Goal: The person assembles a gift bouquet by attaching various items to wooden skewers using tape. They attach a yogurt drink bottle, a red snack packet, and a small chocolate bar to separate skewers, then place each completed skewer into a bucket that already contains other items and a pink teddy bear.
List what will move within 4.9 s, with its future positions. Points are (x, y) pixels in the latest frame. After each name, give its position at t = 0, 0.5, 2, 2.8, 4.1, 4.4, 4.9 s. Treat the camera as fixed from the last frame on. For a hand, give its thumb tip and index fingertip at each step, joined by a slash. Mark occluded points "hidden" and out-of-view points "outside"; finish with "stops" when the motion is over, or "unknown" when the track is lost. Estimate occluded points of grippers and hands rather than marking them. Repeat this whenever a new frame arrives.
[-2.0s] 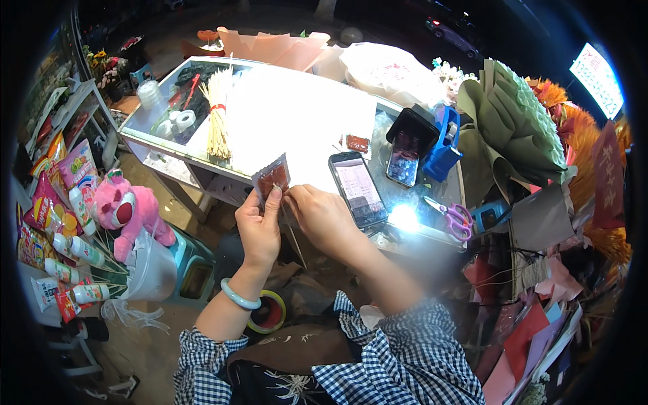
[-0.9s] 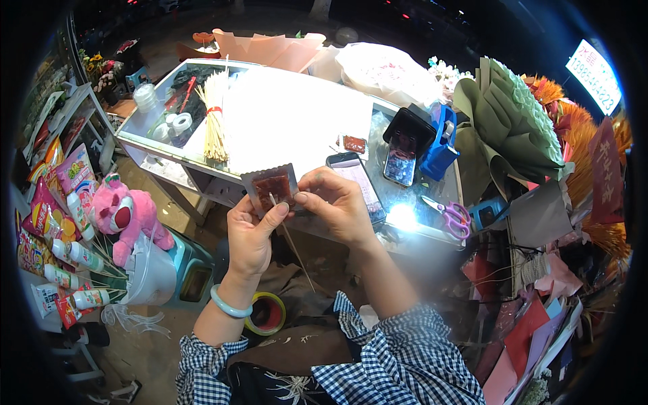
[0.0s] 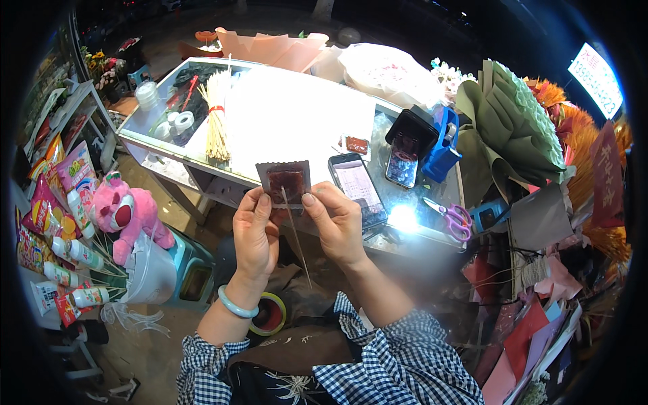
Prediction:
red snack packet on a wooden skewer: (283, 183) (283, 184) (251, 181) (212, 160) (212, 158) (206, 165) (238, 207)
left hand: (262, 197)/(273, 187) (258, 192)/(265, 182) (255, 185)/(254, 174) (271, 202)/(275, 205) (277, 205)/(282, 202) (277, 200)/(284, 197) (282, 214)/(281, 203)
right hand: (305, 199)/(302, 200) (302, 201)/(296, 200) (301, 251)/(293, 250) (453, 221)/(457, 204) (316, 249)/(310, 246) (327, 230)/(322, 231) (306, 209)/(298, 212)

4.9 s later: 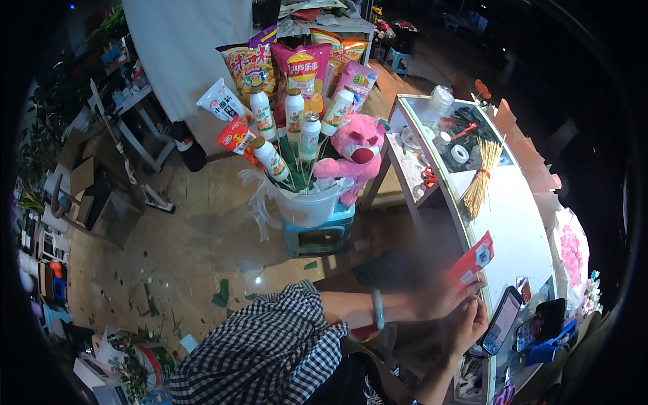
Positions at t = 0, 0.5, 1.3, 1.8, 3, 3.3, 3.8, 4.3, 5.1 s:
red snack packet on a wooden skewer: (470, 262) (453, 362) (303, 151) (195, 131) (275, 133) stops
left hand: (474, 291)/(479, 284) (461, 309)/(472, 304) (324, 190)/(325, 188) (235, 157)/(236, 155) (280, 170)/(283, 162) (278, 178)/(282, 171) (261, 175)/(262, 175) (247, 181)/(248, 173) (392, 329)/(384, 316)
right hand: (475, 300)/(468, 296) (474, 288)/(470, 280) (433, 289)/(439, 275) (419, 304)/(421, 295) (404, 325)/(406, 317) (408, 325)/(408, 318) (454, 339)/(455, 330) (530, 346)/(533, 338) (525, 290)/(529, 281)

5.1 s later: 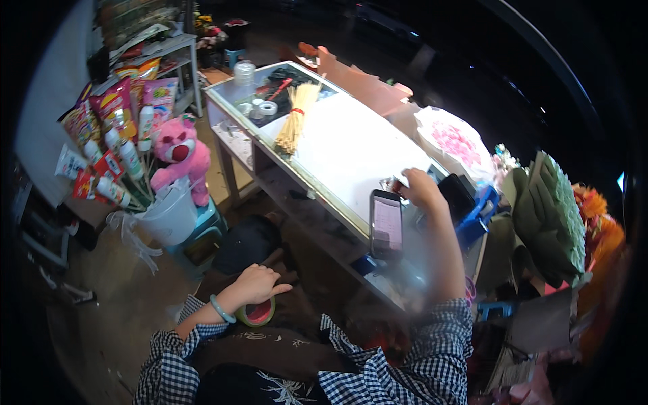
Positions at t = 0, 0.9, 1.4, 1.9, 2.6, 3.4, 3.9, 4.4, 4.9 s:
red snack packet with clear back: (398, 186) (403, 186) (404, 184) (378, 188) (320, 198) (283, 203) (322, 252) (315, 259) (319, 233)
yellow tape roll: (256, 309) (252, 298) (364, 161) stops
wooden skewer: hidden hidden hidden hidden hidden (326, 165) (260, 212) (255, 225) (265, 240)
left hand: (287, 289)/(277, 281) (250, 285)/(258, 275) (350, 158)/(350, 142) (364, 157)/(353, 146) (322, 206)/(331, 195) (267, 196)/(277, 180) (306, 251)/(317, 237) (305, 260)/(317, 254) (320, 243)/(328, 239)
right hand: (404, 188)/(404, 180) (405, 200)/(401, 177) (405, 202)/(404, 180) (406, 188)/(412, 167) (338, 191)/(338, 189) (347, 205)/(344, 210) (316, 268)/(315, 261) (326, 269)/(327, 258) (330, 243)/(332, 236)

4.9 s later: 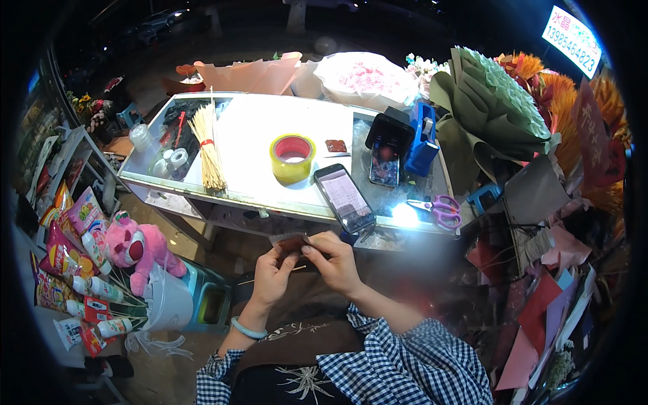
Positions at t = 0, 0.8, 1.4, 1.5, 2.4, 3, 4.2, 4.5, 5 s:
red snack packet with clear back: (292, 245) (268, 189) (271, 190) (271, 190) (271, 190) (271, 190) (270, 196) (271, 194) (271, 191)
wooden skewer: (253, 280) (201, 218) (213, 233) (222, 249) (239, 268) (250, 271) (229, 244) (231, 239) (231, 237)
left hand: (298, 253)/(302, 243) (265, 190)/(253, 195) (259, 188)/(254, 192) (264, 196)/(262, 196) (294, 235)/(302, 215) (291, 235)/(293, 233) (260, 193)/(264, 199) (263, 196)/(265, 204) (262, 198)/(264, 209)
right hand: (306, 249)/(304, 241) (431, 131)/(431, 133) (432, 155)/(434, 151) (431, 157)/(429, 158) (307, 221)/(307, 226) (302, 227)/(294, 226) (266, 182)/(265, 185) (270, 187)/(273, 185) (275, 191)/(280, 186)

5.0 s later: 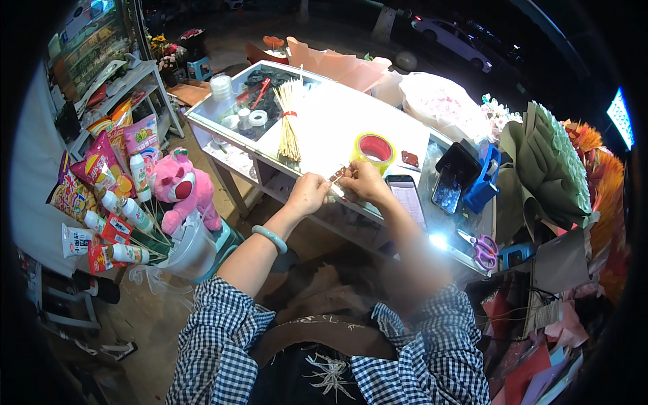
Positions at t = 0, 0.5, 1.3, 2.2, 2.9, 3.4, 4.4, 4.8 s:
red snack packet with clear back: (339, 179) (328, 195) (326, 192) (341, 191) (348, 197) (352, 201) stops
wooden skewer: (286, 210) (290, 228) (297, 259) (305, 245) hidden hidden (344, 210) (345, 213)
left hand: (329, 183)/(326, 193) (323, 199)/(325, 211) (326, 195)/(326, 200) (334, 197)/(333, 189) (341, 201)/(340, 195) (343, 205)/(344, 200) (348, 208)/(344, 200) (344, 208)/(338, 199)
right hand: (342, 181)/(348, 178) (337, 197)/(337, 186) (334, 198)/(335, 189) (345, 214)/(344, 216) (356, 226)/(354, 218) (361, 217)/(368, 207) (356, 220)/(355, 225) (359, 224)/(361, 223)

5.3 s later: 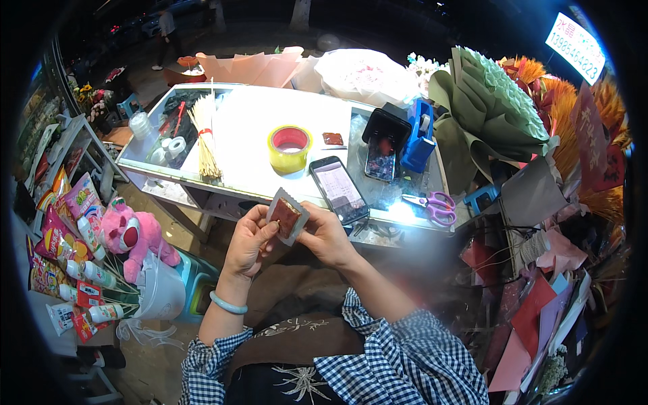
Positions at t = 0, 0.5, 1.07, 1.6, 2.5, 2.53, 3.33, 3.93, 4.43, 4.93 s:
red snack packet with clear back: (287, 216) (284, 210) (269, 203) (283, 210) (289, 207) (288, 207) (298, 206) (306, 209) (300, 216) (301, 220)
wooden skewer: (274, 219) (277, 222) hidden hidden hidden hidden hidden hidden (281, 240) (280, 246)
left hand: (277, 225)/(275, 214) (278, 221)/(274, 213) (263, 213)/(267, 204) (276, 218)/(280, 211) (284, 216)/(289, 207) (283, 216)/(288, 207) (293, 223)/(296, 209) (295, 225)/(300, 209) (277, 211)/(289, 209) (290, 223)/(288, 210)
right hand: (289, 232)/(284, 220) (302, 227)/(302, 222) (384, 220)/(380, 216) (455, 156)/(452, 154) (422, 165)/(422, 171) (423, 166)/(423, 171) (298, 220)/(299, 225) (302, 218)/(304, 213) (303, 231)/(305, 225) (304, 237)/(302, 226)

